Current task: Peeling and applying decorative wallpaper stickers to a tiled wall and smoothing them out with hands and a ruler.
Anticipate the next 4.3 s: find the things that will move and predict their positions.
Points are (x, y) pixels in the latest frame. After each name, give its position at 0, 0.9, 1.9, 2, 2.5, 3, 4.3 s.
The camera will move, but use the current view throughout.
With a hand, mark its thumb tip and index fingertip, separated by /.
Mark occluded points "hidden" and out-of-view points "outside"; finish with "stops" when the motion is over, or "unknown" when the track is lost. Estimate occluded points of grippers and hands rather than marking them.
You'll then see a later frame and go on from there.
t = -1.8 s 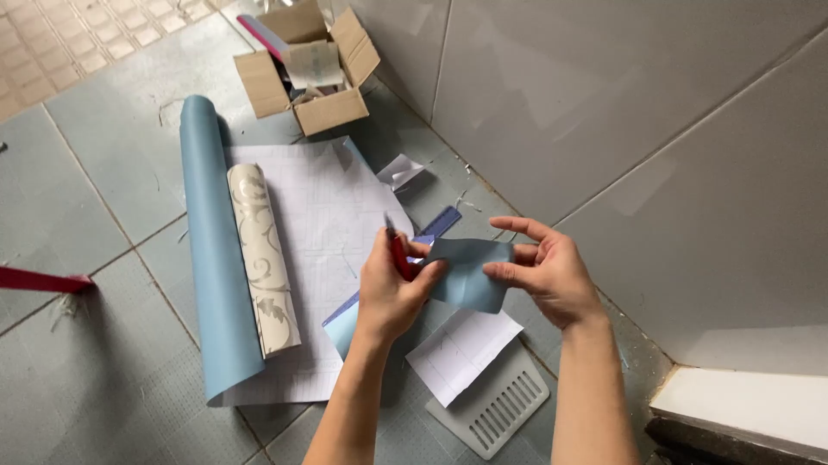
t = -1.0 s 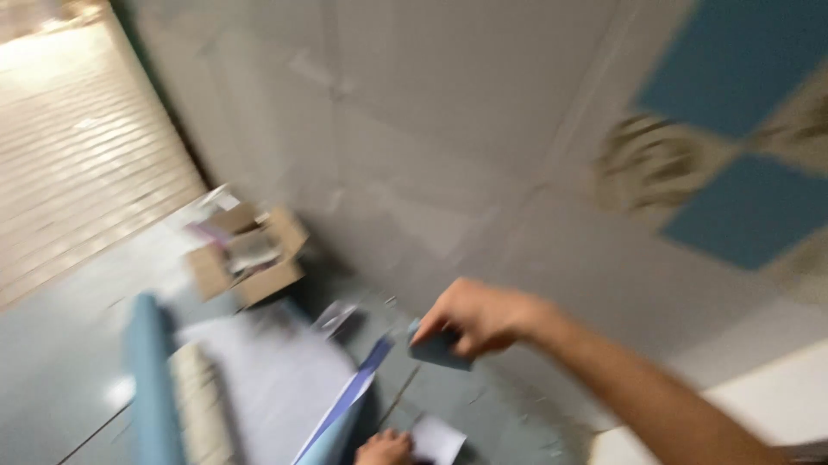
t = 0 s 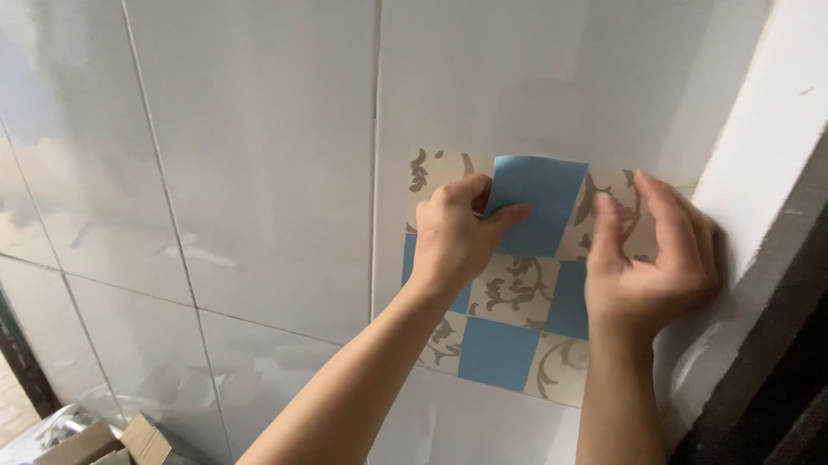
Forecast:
blue square sticker: (536, 205) (539, 200) (533, 197) (537, 203) (527, 211) (173, 286) outside
left hand: (523, 209)/(479, 223) (470, 211)/(504, 191) (481, 232)/(506, 202) (483, 241)/(513, 205) (430, 328)/(464, 275) (112, 332)/(168, 280) outside
right hand: (615, 185)/(638, 178) (539, 233)/(551, 201) (513, 229)/(535, 214) (508, 237)/(537, 220) (523, 234)/(554, 206) (206, 313)/(171, 294) outside/(175, 393)

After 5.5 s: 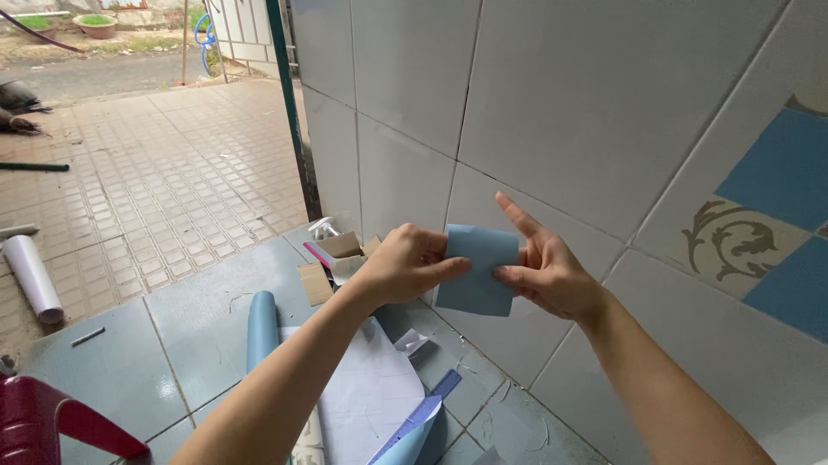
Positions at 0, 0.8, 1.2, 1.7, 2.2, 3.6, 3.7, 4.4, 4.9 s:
blue square sticker: (479, 270) (477, 270) (484, 277) (478, 267) (480, 231) (488, 233) (485, 268) (483, 278) (478, 285)
left hand: (470, 264)/(468, 254) (464, 267)/(465, 250) (469, 270)/(470, 263) (460, 253)/(462, 248) (474, 261)/(485, 252) (495, 253)/(501, 239) (492, 252)/(502, 233) (497, 257)/(506, 222) (493, 266)/(498, 234)
right hand: (500, 278)/(506, 201) (505, 277)/(510, 206) (494, 285)/(502, 195) (488, 278)/(501, 205) (471, 241)/(480, 247) (511, 233)/(495, 229) (512, 232)/(495, 231) (513, 227)/(492, 233) (515, 229)/(494, 240)

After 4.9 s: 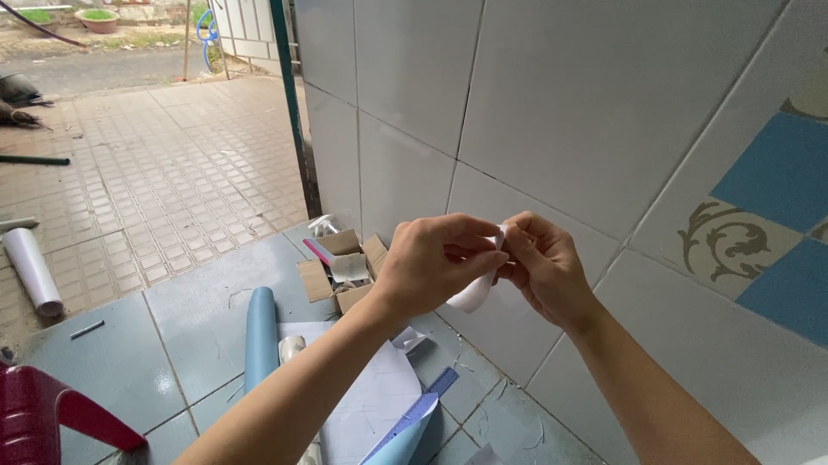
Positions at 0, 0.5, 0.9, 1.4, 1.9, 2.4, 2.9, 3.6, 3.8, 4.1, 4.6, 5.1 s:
blue square sticker: (479, 280) (485, 285) (480, 288) (467, 286) (470, 284) (459, 279) (450, 282) (463, 287) (465, 285) (464, 280) (470, 276) (477, 276)
left hand: (494, 262)/(499, 231) (509, 262)/(509, 224) (504, 268)/(506, 227) (487, 266)/(489, 226) (489, 269)/(489, 227) (484, 267)/(488, 227) (485, 262)/(491, 226) (493, 263)/(495, 227) (497, 263)/(498, 228) (495, 254)/(505, 222) (499, 241)/(504, 209) (504, 239)/(511, 209)
right hand: (516, 226)/(495, 237) (523, 228)/(504, 244) (516, 231)/(499, 247) (488, 227)/(477, 245) (488, 230)/(481, 247) (481, 237)/(475, 239) (488, 240)/(482, 242) (500, 234)/(490, 242) (498, 231)/(490, 239) (503, 227)/(488, 238) (515, 218)/(498, 227) (525, 216)/(506, 224)

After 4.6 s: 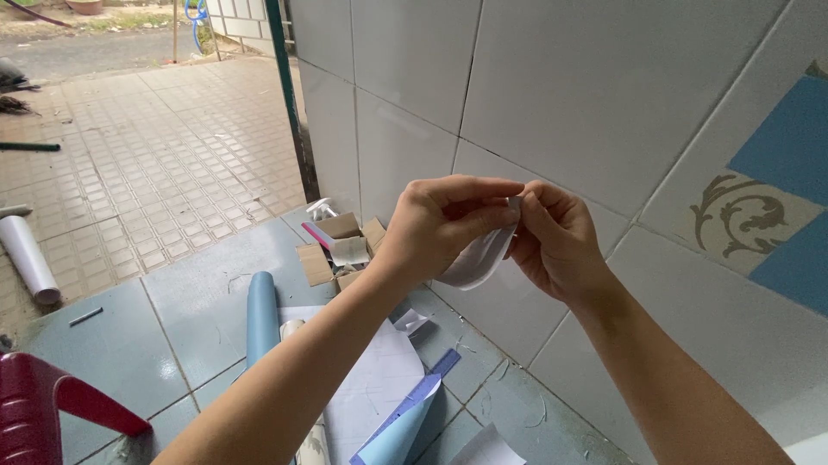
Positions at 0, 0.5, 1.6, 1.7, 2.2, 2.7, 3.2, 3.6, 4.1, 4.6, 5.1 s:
blue square sticker: (481, 256) (489, 256) (509, 265) (508, 264) (485, 258) (486, 257) (486, 259) (488, 261) (483, 263) (481, 268) (481, 270)
left hand: (513, 218)/(519, 183) (519, 215)/(528, 182) (546, 219)/(551, 190) (547, 217)/(553, 185) (535, 230)/(537, 184) (529, 226)/(535, 185) (525, 223)/(533, 185) (529, 226)/(536, 190) (527, 229)/(533, 194) (521, 234)/(528, 197) (520, 232)/(526, 198)
right hand: (529, 194)/(511, 203) (540, 192)/(520, 200) (571, 221)/(554, 206) (573, 207)/(554, 204) (538, 205)/(524, 202) (540, 200)/(520, 203) (542, 198)/(521, 204) (537, 201)/(522, 208) (531, 206)/(519, 213) stops

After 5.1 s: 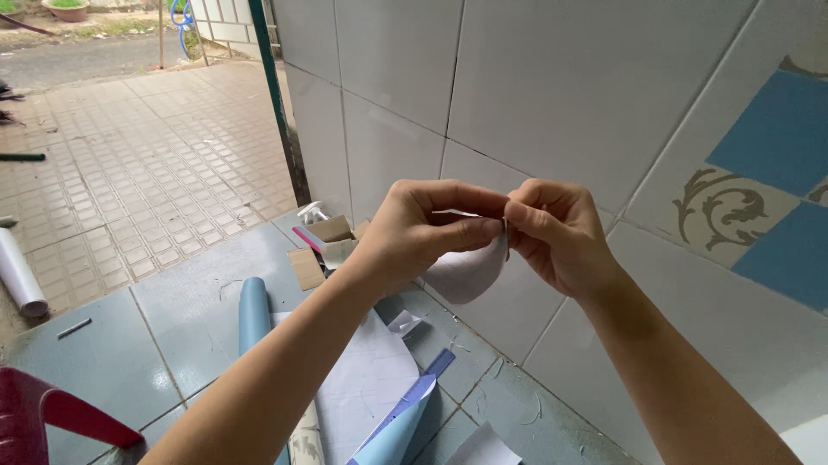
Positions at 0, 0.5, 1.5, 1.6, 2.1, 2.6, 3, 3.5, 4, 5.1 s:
blue square sticker: (466, 270) (464, 274) (471, 276) (469, 278) (472, 281) (468, 278) (467, 279) (468, 281) (454, 262) (529, 191)
left hand: (502, 232)/(508, 197) (506, 237)/(514, 211) (509, 237)/(519, 222) (510, 241)/(519, 227) (512, 238)/(520, 217) (512, 237)/(521, 217) (512, 239)/(518, 222) (509, 243)/(517, 228) (486, 226)/(491, 208) (546, 167)/(543, 168)
right hand: (514, 205)/(502, 219) (503, 221)/(496, 228) (526, 212)/(504, 225) (526, 213)/(505, 226) (524, 211)/(504, 228) (513, 213)/(498, 234) (515, 214)/(501, 235) (517, 206)/(502, 234) (496, 200)/(477, 225) (554, 166)/(551, 184)

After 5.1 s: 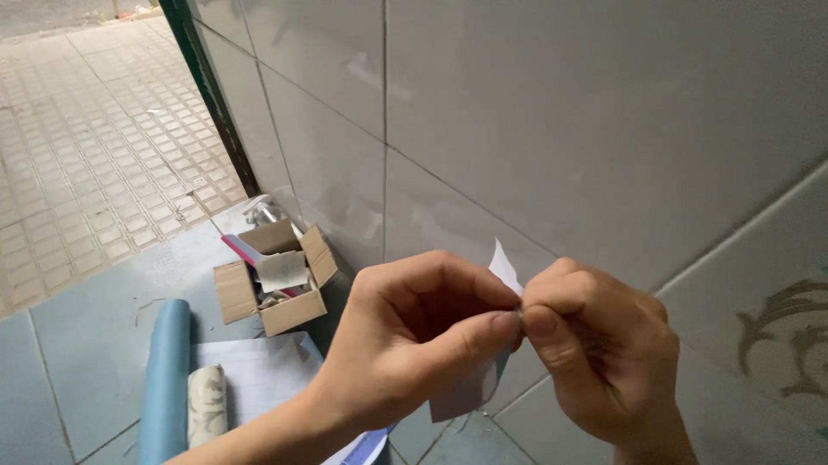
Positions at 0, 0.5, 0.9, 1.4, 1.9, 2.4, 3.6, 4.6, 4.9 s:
blue square sticker: (476, 362) (483, 344) (483, 350) (465, 343) (435, 301) (385, 316) (389, 347) outside hidden
white backing paper: hidden hidden hidden hidden (406, 298) hidden (317, 283) hidden hidden
left hand: (514, 323)/(512, 310) (494, 318)/(494, 295) (486, 333)/(496, 300) (449, 317)/(464, 292) (375, 281)/(384, 266) (370, 286)/(404, 296) (303, 272)/(311, 256) outside/(809, 388) unknown
right hand: (536, 309)/(528, 333) (507, 304)/(495, 338) (505, 317)/(492, 348) (474, 319)/(461, 339) (472, 314)/(462, 342) (395, 380)/(398, 393) (422, 347)/(412, 357) unknown

